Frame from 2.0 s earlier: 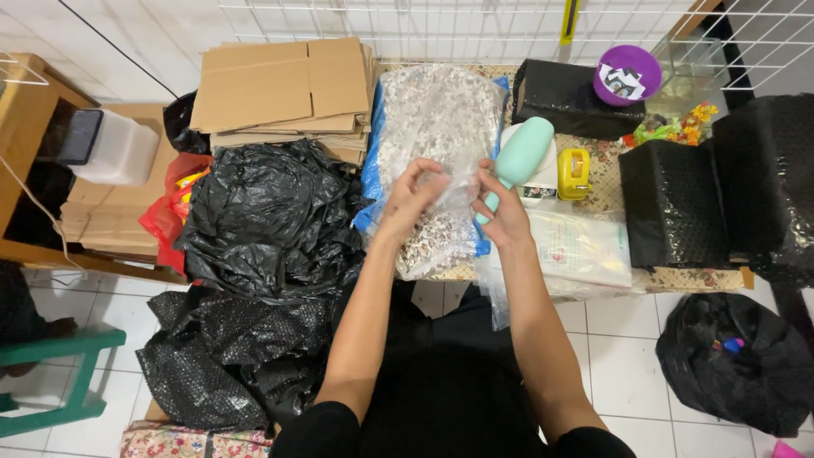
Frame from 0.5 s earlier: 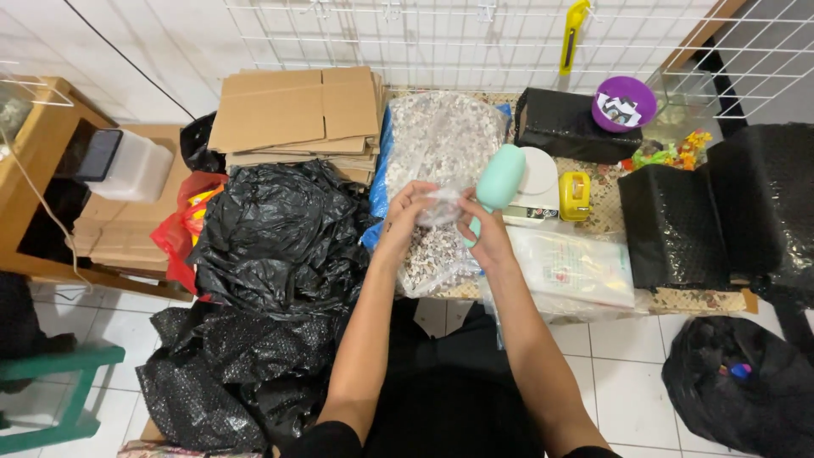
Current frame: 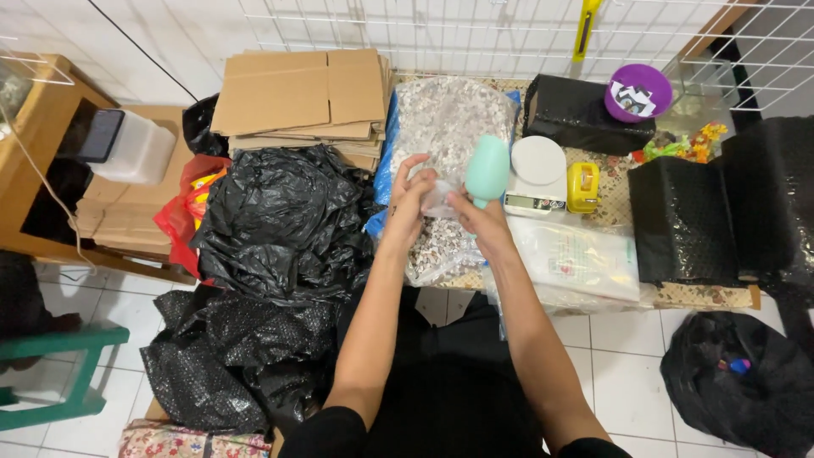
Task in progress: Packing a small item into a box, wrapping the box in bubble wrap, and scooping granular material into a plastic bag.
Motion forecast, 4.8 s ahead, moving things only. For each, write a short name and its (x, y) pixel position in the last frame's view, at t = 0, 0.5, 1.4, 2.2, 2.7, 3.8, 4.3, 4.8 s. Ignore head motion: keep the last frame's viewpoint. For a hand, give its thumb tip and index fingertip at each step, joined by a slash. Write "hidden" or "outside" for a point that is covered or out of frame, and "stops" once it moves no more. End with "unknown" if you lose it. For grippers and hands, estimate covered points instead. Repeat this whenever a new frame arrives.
mint green plastic scoop: (487, 174) (477, 177) (491, 153) (463, 246) (452, 228) (450, 216) (445, 217) (471, 211)
small clear plastic bag: (440, 198) (436, 186) (412, 188) (417, 149) (408, 183) (445, 185) (395, 179) (397, 178)
left hand: (432, 184)/(427, 156) (428, 191)/(442, 182) (429, 210)/(420, 179) (417, 153)/(417, 148) (401, 186)/(410, 187) (433, 201)/(451, 174) (393, 186)/(387, 159) (389, 179)/(383, 178)
right hand: (449, 193)/(459, 191) (438, 194)/(454, 181) (492, 176)/(499, 162) (475, 248)/(474, 242) (457, 235)/(460, 227) (448, 188)/(460, 193) (455, 224)/(459, 208) (486, 221)/(488, 204)

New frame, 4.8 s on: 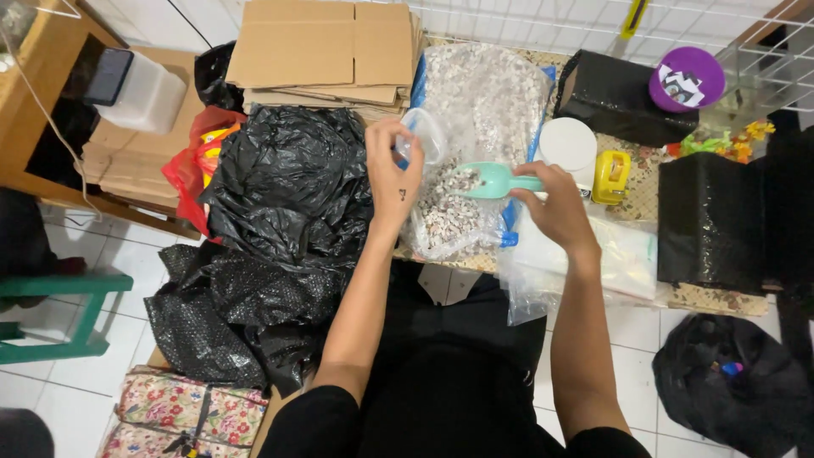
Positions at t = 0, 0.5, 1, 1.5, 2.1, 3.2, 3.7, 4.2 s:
mint green plastic scoop: (496, 181) (522, 153) (491, 138) (500, 128) (523, 167) (484, 176) (545, 155) (505, 154)
small clear plastic bag: (424, 139) (455, 153) (450, 151) (454, 141) (435, 136) (429, 139) (468, 163) (465, 160)
left hand: (414, 138)/(409, 136) (454, 156)/(457, 131) (455, 157)/(458, 123) (457, 151)/(458, 117) (424, 142)/(423, 114) (416, 143)/(417, 113) (463, 164)/(467, 135) (460, 169)/(467, 133)
right hand: (510, 193)/(514, 176) (542, 169)/(550, 150) (508, 145)/(505, 131) (516, 139)/(502, 132) (550, 177)/(552, 166) (508, 185)/(504, 181) (572, 166)/(570, 161) (522, 171)/(520, 163)

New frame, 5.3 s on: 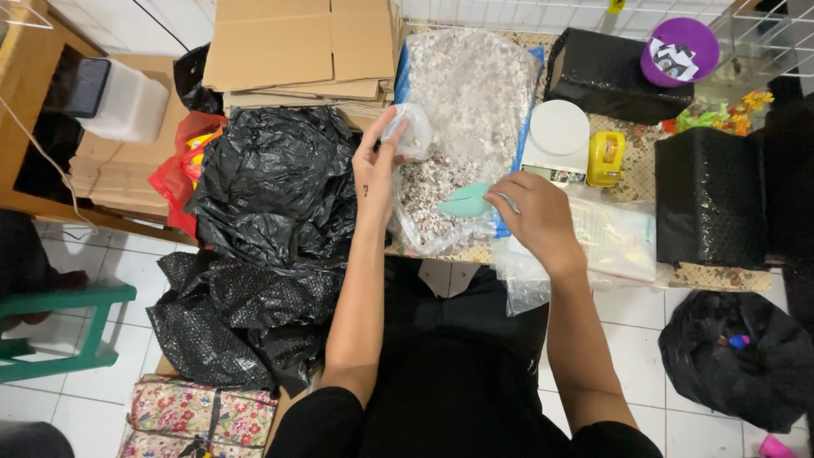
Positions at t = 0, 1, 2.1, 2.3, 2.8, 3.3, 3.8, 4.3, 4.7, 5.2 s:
mint green plastic scoop: (473, 201) (472, 184) (487, 148) (480, 141) (498, 183) (469, 192) (454, 181) (484, 179) (529, 160) (491, 135)
small clear plastic bag: (411, 134) (417, 137) (444, 152) (443, 149) (417, 132) (421, 131) (431, 129) (432, 134) (448, 148) (446, 151)
left hand: (395, 136)/(393, 109) (402, 136)/(405, 111) (439, 148)/(442, 124) (439, 148)/(441, 123) (401, 131)/(402, 107) (403, 131)/(405, 109) (411, 130)/(414, 108) (408, 134)/(411, 111) (432, 140)/(437, 121) (437, 140)/(437, 118)
right hand: (489, 195)/(491, 192) (492, 193)/(492, 191) (504, 162)/(507, 157) (496, 158)/(495, 152) (521, 176)/(529, 178) (479, 194)/(491, 198) (466, 187)/(475, 191) (503, 189)/(509, 192) (551, 171)/(560, 176) (516, 135)/(527, 134)

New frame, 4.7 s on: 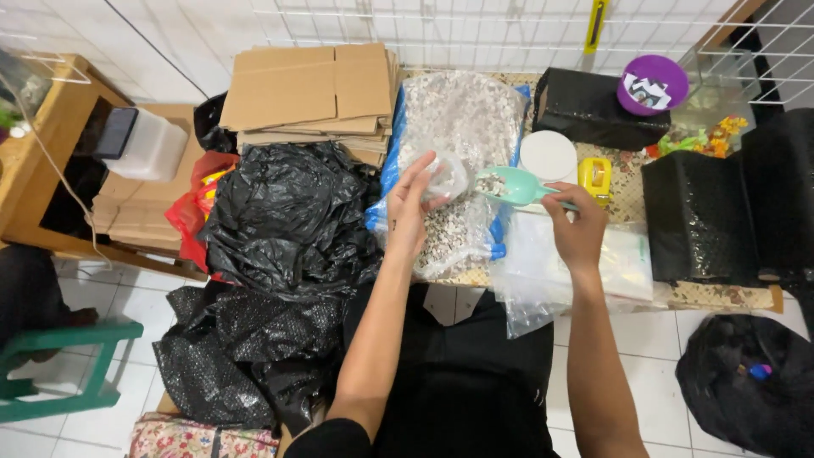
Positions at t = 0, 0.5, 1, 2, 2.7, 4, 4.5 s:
mint green plastic scoop: (519, 187) (480, 165) (470, 151) (489, 194) (492, 185) (492, 183) (538, 166)
small clear plastic bag: (443, 178) (441, 181) (438, 178) (421, 185) (419, 194) (432, 203) (457, 194)
left hand: (427, 172)/(431, 155) (432, 172)/(432, 152) (437, 170)/(429, 147) (410, 184)/(414, 147) (412, 186)/(422, 166) (420, 182)/(425, 173) (449, 173)/(451, 169)
right hand: (540, 196)/(549, 200) (503, 164)/(513, 162) (490, 126)/(499, 116) (508, 181)/(514, 174) (510, 176)/(515, 174) (525, 171)/(528, 170) (584, 159)/(583, 158)

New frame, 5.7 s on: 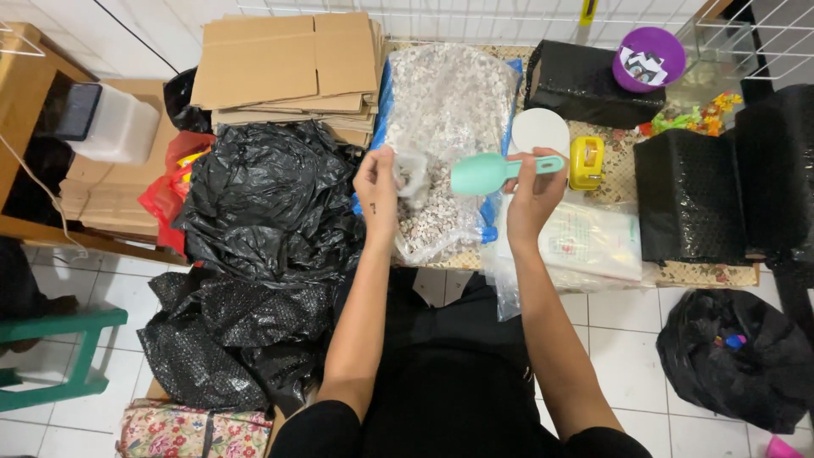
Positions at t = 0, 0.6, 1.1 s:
mint green plastic scoop: (496, 172) (454, 188) (477, 170)
small clear plastic bag: (410, 178) (383, 178) (402, 186)
left hand: (388, 149)/(396, 157) (356, 154)/(371, 160) (384, 161)/(391, 166)
right hand: (533, 155)/(536, 151) (473, 169)/(478, 168) (514, 158)/(519, 156)

